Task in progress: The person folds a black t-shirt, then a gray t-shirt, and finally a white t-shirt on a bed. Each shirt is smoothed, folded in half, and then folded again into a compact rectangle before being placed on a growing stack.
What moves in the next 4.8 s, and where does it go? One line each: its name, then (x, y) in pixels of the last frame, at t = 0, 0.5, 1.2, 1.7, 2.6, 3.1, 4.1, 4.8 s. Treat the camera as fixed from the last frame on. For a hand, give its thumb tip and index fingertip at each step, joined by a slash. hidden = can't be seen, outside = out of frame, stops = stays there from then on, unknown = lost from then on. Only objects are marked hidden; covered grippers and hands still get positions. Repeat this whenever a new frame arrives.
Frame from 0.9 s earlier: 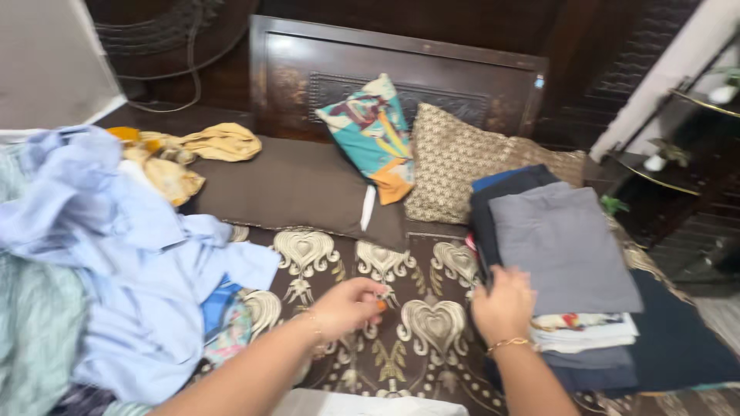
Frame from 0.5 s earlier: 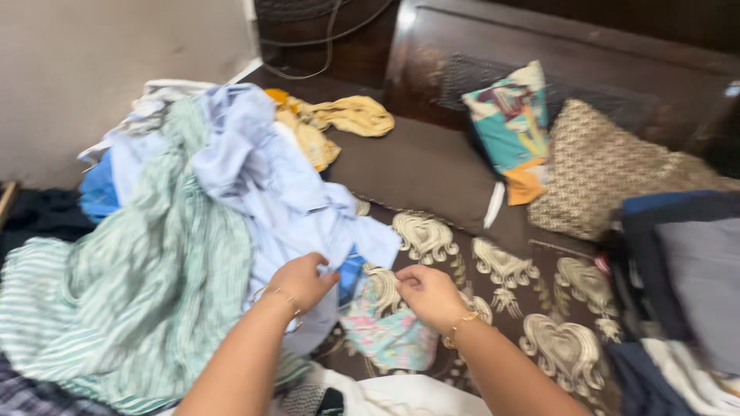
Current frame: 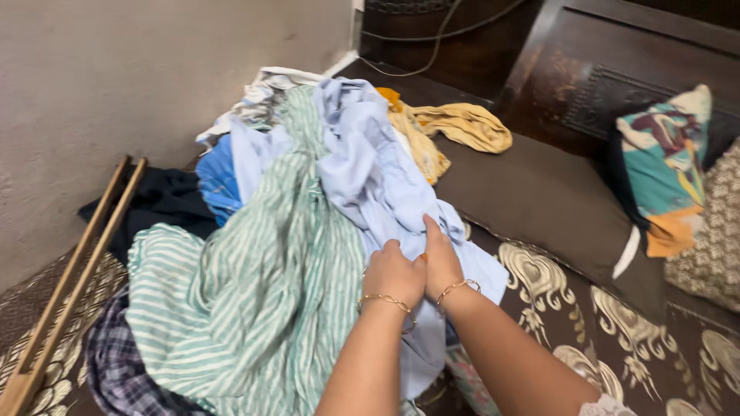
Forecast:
white t-shirt: (402, 143) (402, 143) (402, 143) (394, 158) (479, 293) (581, 354) outside outside
light blue shirt: (387, 196) (384, 202) (366, 204) (367, 201) (358, 226) stops
left hand: (423, 260)/(392, 247) (385, 255)/(378, 238) (397, 221)/(378, 203) (403, 237)/(377, 222) (414, 229)/(403, 184) (640, 276)/(639, 237) (727, 360)/(721, 320) (591, 178)/(594, 169)
right hand: (420, 256)/(426, 223) (437, 249)/(429, 246) (374, 272)/(365, 277) (400, 174)/(406, 185) (563, 362)/(514, 301) (615, 321)/(611, 285) outside outside

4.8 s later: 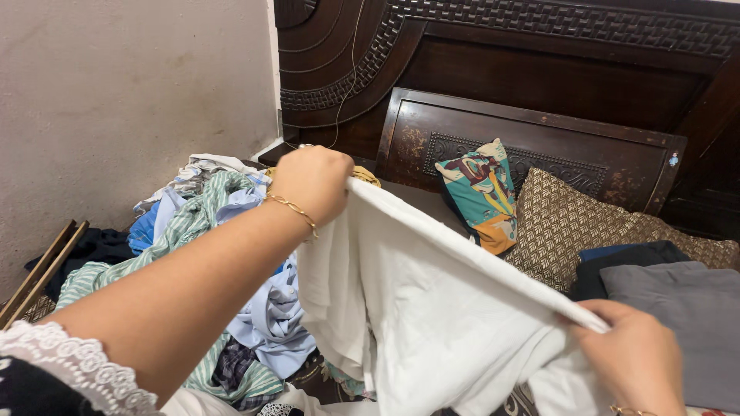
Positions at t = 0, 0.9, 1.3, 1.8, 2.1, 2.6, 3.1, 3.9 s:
white t-shirt: (445, 312) (475, 273) (473, 197) (378, 239) (369, 268) (374, 270) (365, 277) (370, 260)
left hand: (336, 186)/(341, 182) (279, 152)/(310, 171) (351, 60)/(369, 62) (270, 229)/(268, 204) (249, 307)/(264, 287) (242, 295)/(251, 281) (187, 288)/(189, 276) (252, 278)/(246, 280)
right hand: (576, 328)/(577, 312) (723, 304)/(699, 274) (724, 194)/(711, 166) (585, 314)/(584, 303) (524, 390)/(517, 376) outside/(504, 403) outside (494, 364)/(505, 363)

